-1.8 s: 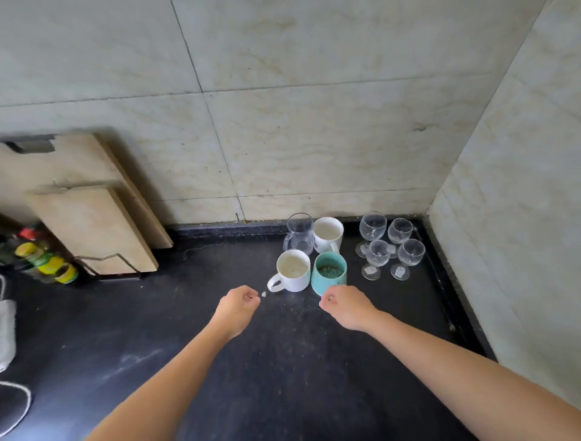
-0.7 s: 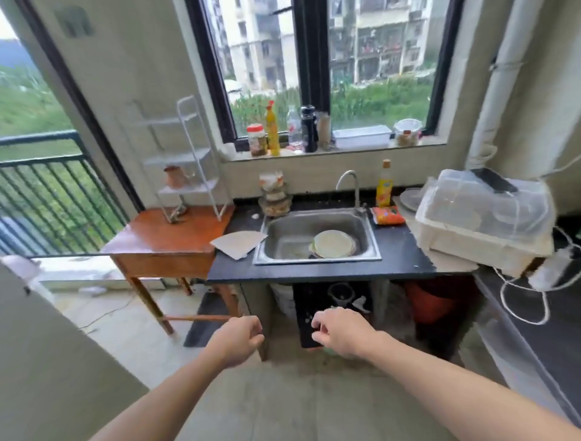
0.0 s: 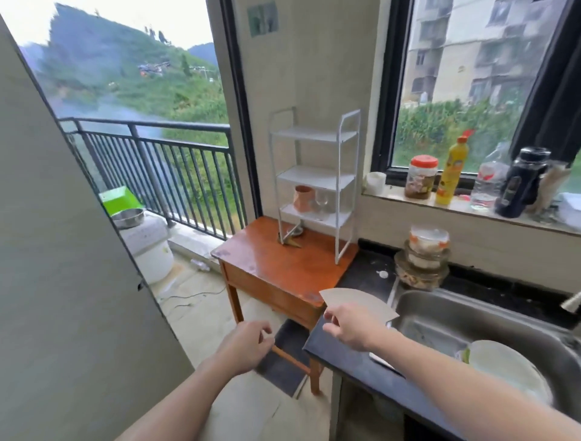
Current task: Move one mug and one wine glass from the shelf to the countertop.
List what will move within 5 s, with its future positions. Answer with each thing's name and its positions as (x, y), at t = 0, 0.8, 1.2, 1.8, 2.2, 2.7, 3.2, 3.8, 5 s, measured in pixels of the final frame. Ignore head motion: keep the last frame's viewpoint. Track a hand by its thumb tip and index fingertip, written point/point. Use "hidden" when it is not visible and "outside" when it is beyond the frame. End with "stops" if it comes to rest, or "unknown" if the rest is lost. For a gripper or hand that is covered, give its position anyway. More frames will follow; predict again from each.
pink ceramic mug: (303, 198) (303, 198) (303, 198) (299, 202) (278, 217) (320, 268) outside hidden hidden
small clear wine glass: (321, 203) (321, 203) (321, 203) (315, 204) (303, 222) (361, 277) outside hidden hidden
left hand: (274, 337)/(273, 336) (258, 225)/(257, 225) (288, 201)/(289, 202) (295, 200)/(295, 203) (271, 211)/(268, 216) (310, 260)/(303, 261) outside unknown
right hand: (322, 323)/(324, 319) (298, 223)/(305, 220) (313, 202)/(330, 201) (309, 198)/(317, 199) (294, 217)/(307, 217) (350, 272)/(371, 271) outside unknown

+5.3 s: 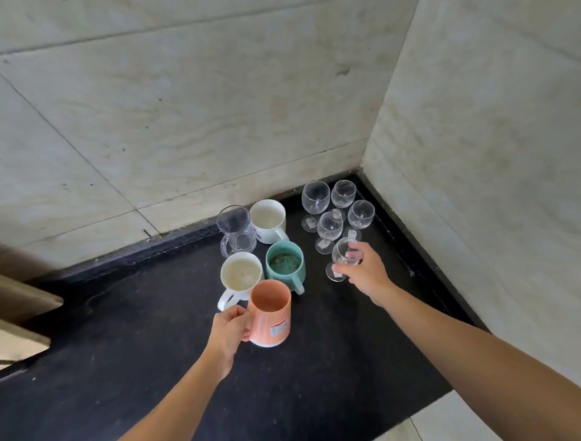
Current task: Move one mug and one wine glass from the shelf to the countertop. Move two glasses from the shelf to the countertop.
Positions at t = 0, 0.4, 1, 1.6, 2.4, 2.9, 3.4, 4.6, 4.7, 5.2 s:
pink ceramic mug: (270, 313) (256, 317) stops
small clear wine glass: (344, 258) (334, 252) stops
left hand: (247, 327)/(247, 328) (234, 327)/(231, 329) (208, 376)/(211, 366) unknown
right hand: (332, 268)/(346, 246) (323, 264)/(338, 240) (312, 323)/(310, 307) outside unknown

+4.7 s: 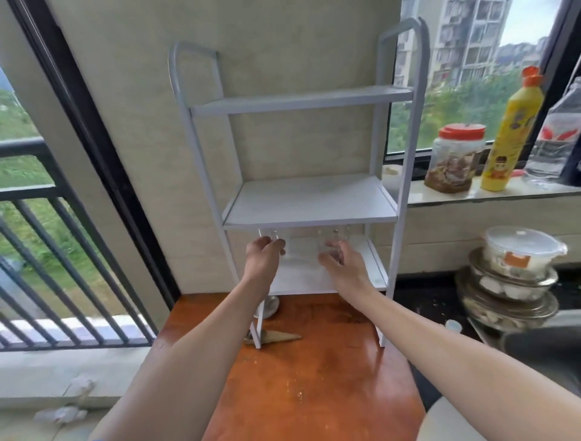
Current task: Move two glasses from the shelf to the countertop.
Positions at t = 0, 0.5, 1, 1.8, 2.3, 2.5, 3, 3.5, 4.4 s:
vertically ribbed glass mug: (273, 240) (286, 307) outside hidden hidden hidden hidden hidden hidden
square-patterned glass mug: (333, 243) (356, 292) outside hidden hidden hidden hidden hidden hidden
left hand: (280, 244)/(285, 247) (259, 298)/(259, 326) (433, 417)/outside unknown
right hand: (316, 251)/(321, 247) (372, 289)/(370, 318) outside unknown

